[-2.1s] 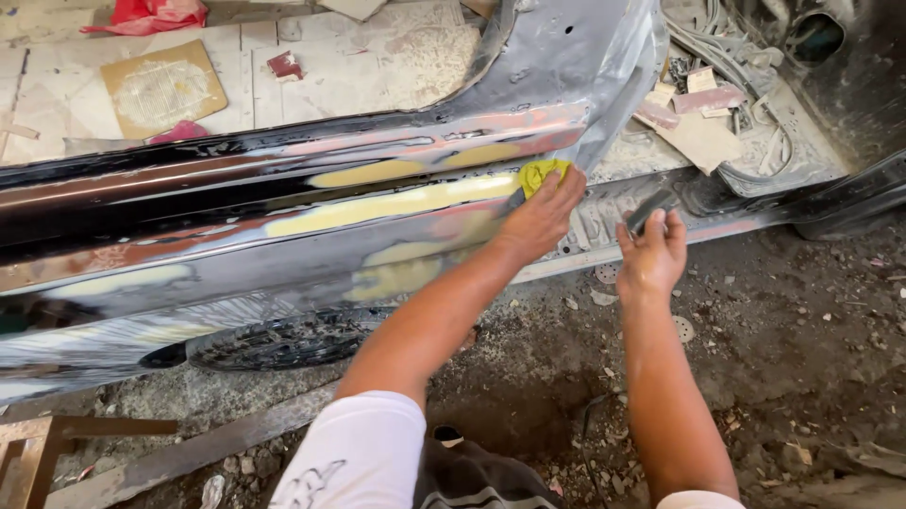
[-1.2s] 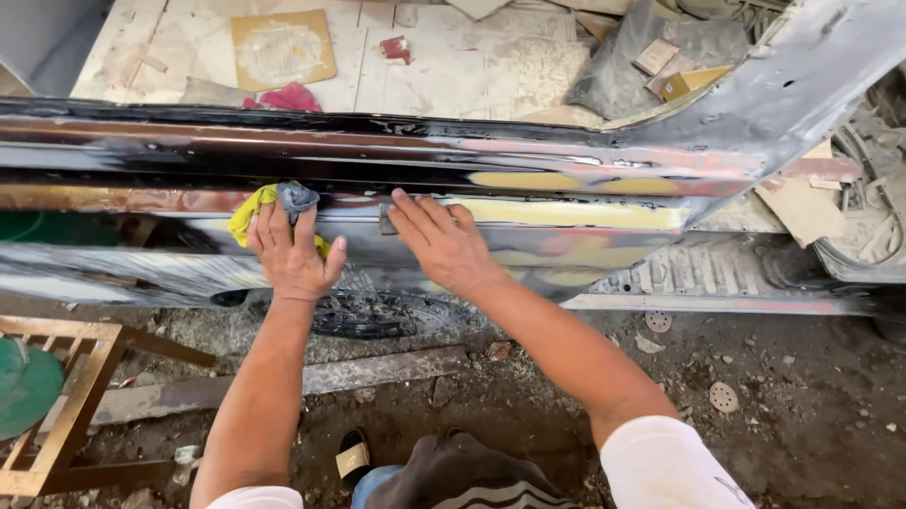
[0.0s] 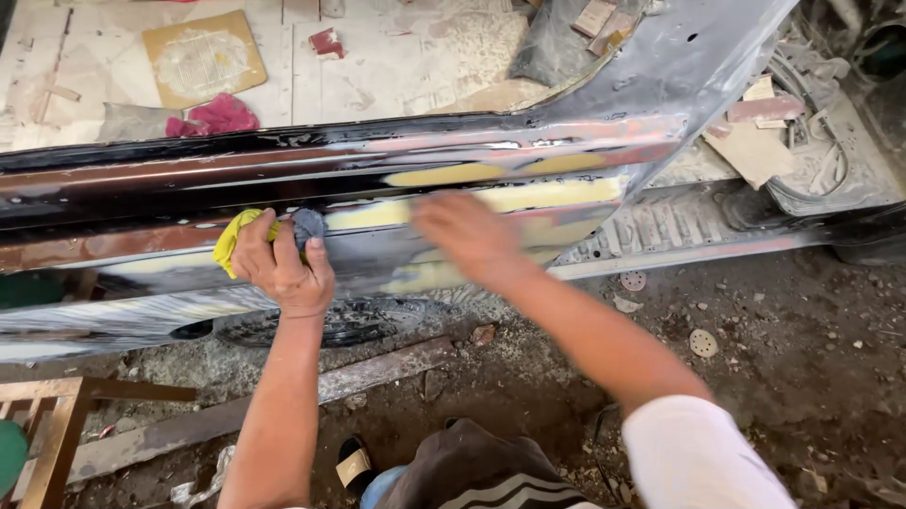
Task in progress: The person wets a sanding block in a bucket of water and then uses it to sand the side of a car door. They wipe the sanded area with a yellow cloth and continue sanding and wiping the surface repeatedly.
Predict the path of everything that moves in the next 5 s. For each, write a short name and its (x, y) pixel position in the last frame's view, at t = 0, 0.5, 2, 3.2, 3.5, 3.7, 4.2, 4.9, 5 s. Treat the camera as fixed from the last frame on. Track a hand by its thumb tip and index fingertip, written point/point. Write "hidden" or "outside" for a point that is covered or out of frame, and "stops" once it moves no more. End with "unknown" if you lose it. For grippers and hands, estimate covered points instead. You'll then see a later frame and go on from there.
yellow and grey cloth: (266, 235) (236, 243) (237, 247) (244, 255) (497, 226) (438, 222) (549, 204) (343, 259) (403, 246)
dark sanding block: (422, 213) (563, 205) (537, 211) (480, 231) (595, 219) (618, 220) (652, 246) (630, 257) (616, 257)
left hand: (314, 239)/(287, 219) (280, 238)/(248, 219) (285, 240)/(260, 221) (316, 252)/(262, 224) (548, 254)/(540, 204) (490, 258)/(492, 219) (610, 261)/(603, 192) (348, 286)/(384, 260) (410, 280)/(438, 251)
right hand: (439, 234)/(417, 218) (562, 225)/(562, 206) (539, 229)/(538, 215) (474, 237)/(475, 225) (592, 235)/(606, 219) (609, 237)/(630, 214) (636, 263)/(662, 243) (615, 274)/(638, 251) (604, 275)/(629, 253)

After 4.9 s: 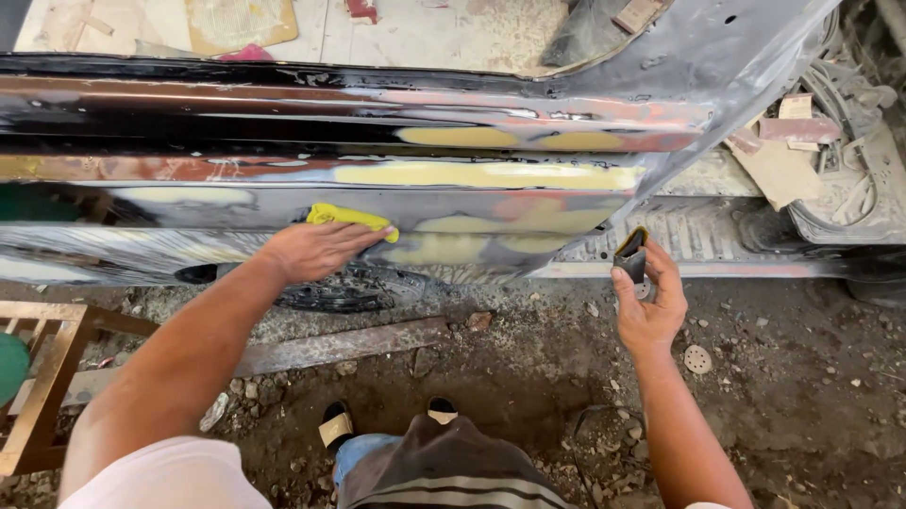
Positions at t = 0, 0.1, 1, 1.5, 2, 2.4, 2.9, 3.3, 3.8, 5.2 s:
yellow and grey cloth: (351, 222) (411, 218) (163, 184) (49, 184) (33, 175) (29, 179) (16, 186) (21, 188) (38, 182) (572, 190)
dark sanding block: (633, 254) (618, 252) (359, 188) (356, 192) (264, 192) (123, 182) (298, 194) (291, 202) (135, 190) (683, 240)
left hand: (352, 250)/(390, 229) (412, 252)/(444, 228) (221, 198)/(182, 169) (102, 194)/(56, 171) (79, 191)/(39, 166) (80, 193)/(36, 166) (74, 192)/(22, 167) (73, 200)/(29, 171) (107, 194)/(64, 164) (602, 230)/(624, 197)
right hand: (615, 269)/(641, 250) (604, 269)/(632, 249) (385, 207)/(354, 194) (369, 209)/(341, 201) (287, 213)/(253, 203) (170, 201)/(128, 192) (310, 212)/(289, 201) (299, 218)/(293, 192) (178, 206)/(141, 194) (679, 250)/(698, 243)

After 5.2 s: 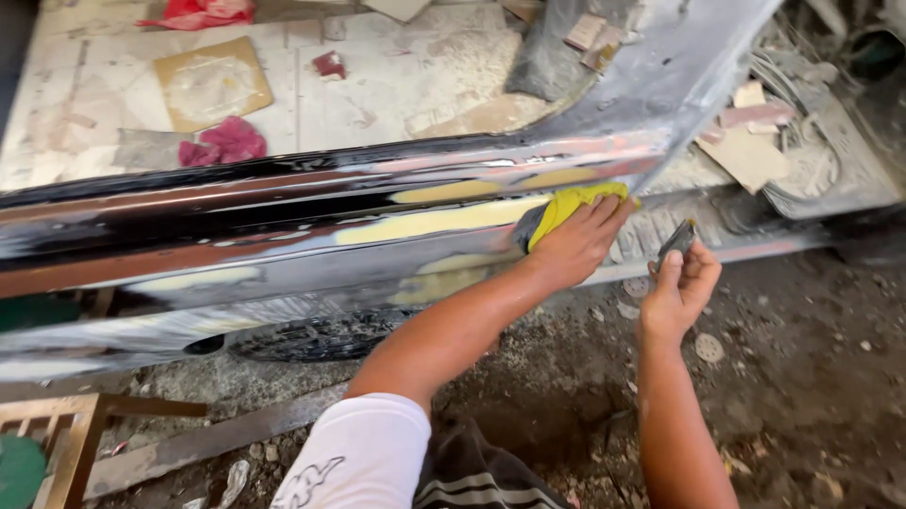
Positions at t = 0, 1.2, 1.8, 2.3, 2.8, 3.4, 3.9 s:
yellow and grey cloth: (563, 211) (161, 270) (172, 273) (143, 284) (153, 296) (141, 338) (95, 253)
dark sanding block: (677, 245) (230, 205) (348, 194) (11, 238) outside (183, 204) (296, 195)
left hand: (598, 245)/(615, 211) (232, 291)/(213, 264) (241, 296)/(220, 267) (226, 300)/(208, 273) (230, 287)/(218, 264) (139, 348)/(138, 335) (111, 262)/(27, 242)
right hand: (674, 255)/(690, 246) (258, 207)/(227, 198) (367, 204)/(350, 192) (76, 257)/(16, 246) (42, 263)/outside (206, 229)/(179, 213) (307, 219)/(296, 200)

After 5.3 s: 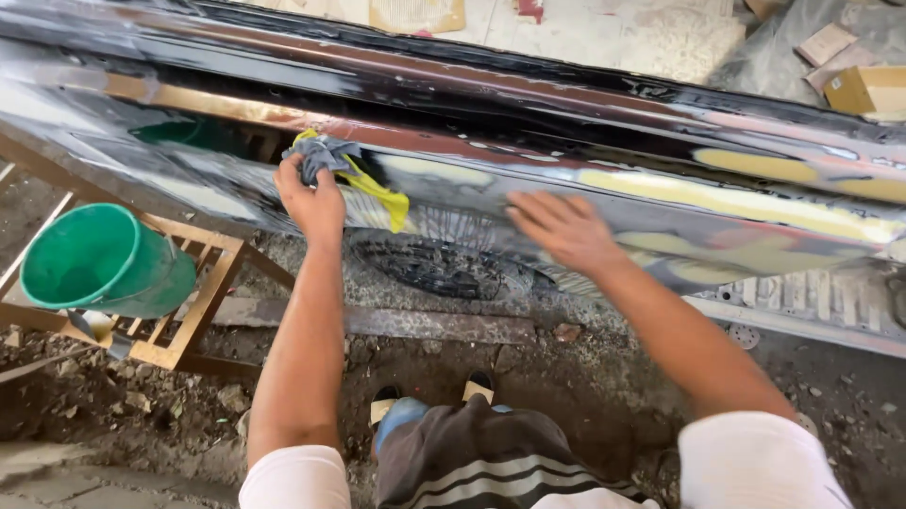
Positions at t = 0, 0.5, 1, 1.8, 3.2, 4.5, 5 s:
yellow and grey cloth: (337, 167) (489, 217) (414, 202) (431, 195) (552, 126) (541, 123) (555, 125)
dark sanding block: (515, 209) (633, 213) (733, 237) (737, 240) (664, 208) (543, 200) (589, 203)
left hand: (322, 170)/(304, 157) (456, 203)/(453, 197) (412, 196)/(410, 196) (439, 192)/(438, 193) (537, 122)/(553, 115) (521, 137)/(543, 103) (531, 136)/(556, 100)
right hand: (562, 223)/(514, 212) (614, 218)/(635, 211) (750, 232)/(749, 245) (741, 239)/(745, 250) (665, 200)/(661, 204) (559, 196)/(562, 195) (584, 191)/(588, 198)

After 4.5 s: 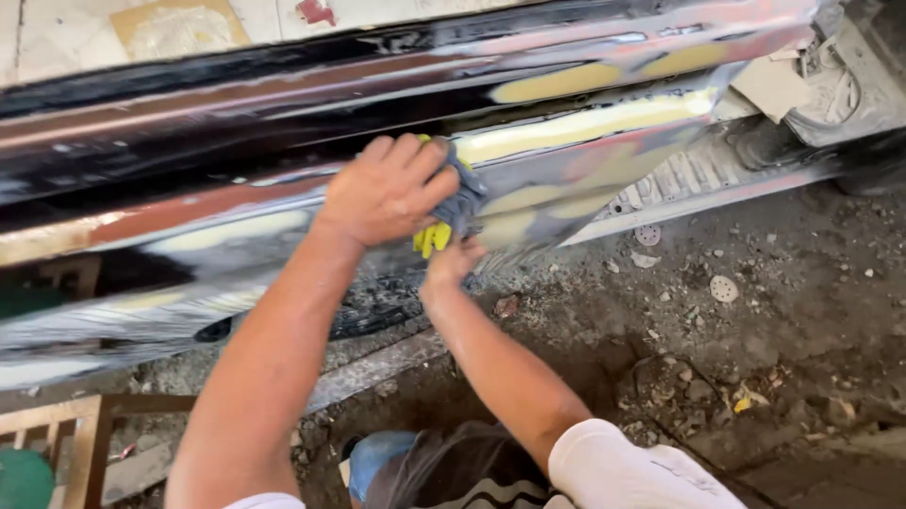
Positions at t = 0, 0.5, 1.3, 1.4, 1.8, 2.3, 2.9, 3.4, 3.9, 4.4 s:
yellow and grey cloth: (450, 202) (465, 194) (458, 187) (461, 183) (460, 183) (459, 187) (455, 181) (454, 193) (470, 181) (469, 252)
dark sanding block: (469, 238) (517, 223) (482, 230) (522, 217) (473, 236) (538, 225) (589, 192) (571, 226) (586, 218) (583, 217)
left hand: (433, 223)/(443, 181) (442, 214)/(456, 171) (438, 207)/(446, 163) (439, 205)/(449, 163) (442, 204)/(449, 163) (440, 209)/(450, 167) (440, 204)/(448, 164) (437, 213)/(443, 170) (453, 192)/(464, 165) (458, 269)/(468, 255)
right hand: (483, 228)/(485, 224) (508, 215)/(512, 217) (488, 220)/(496, 227) (520, 209)/(525, 215) (481, 229)/(488, 236) (528, 217)/(533, 223) (578, 197)/(582, 200) (560, 222)/(561, 227) (566, 217)/(567, 222) (579, 214)/(581, 222)

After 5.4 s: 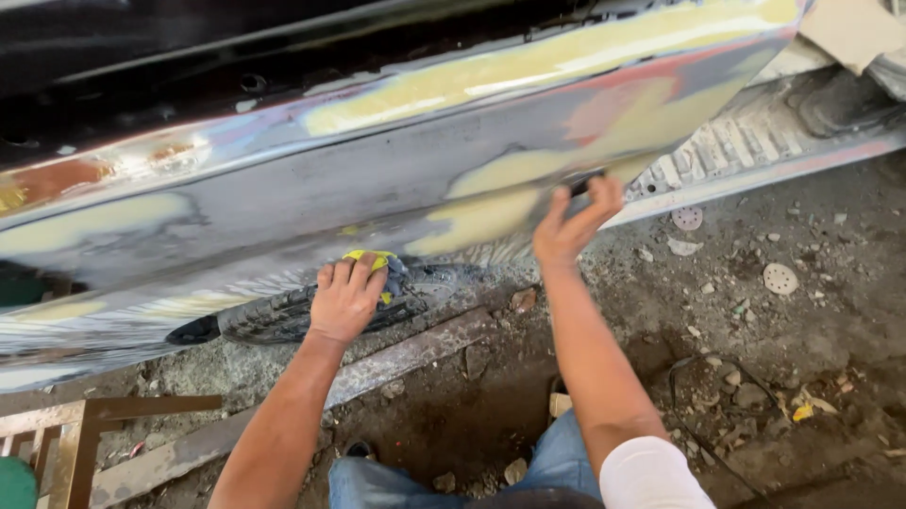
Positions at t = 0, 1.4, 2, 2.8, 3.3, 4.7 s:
yellow and grey cloth: (378, 270) (367, 269) (362, 266) (360, 278) (344, 278) (545, 179)
dark sanding block: (580, 185) (469, 255) (477, 238) (503, 206) (407, 226) (647, 226)
left hand: (372, 287)/(381, 270) (365, 283)/(368, 268) (360, 282)/(363, 266) (344, 284)/(333, 268) (329, 281)/(326, 271) (536, 181)/(518, 184)
right hand: (549, 195)/(578, 185) (457, 237)/(480, 236) (481, 228)/(497, 234) (479, 211)/(506, 196) (401, 229)/(433, 217) (643, 224)/(656, 221)

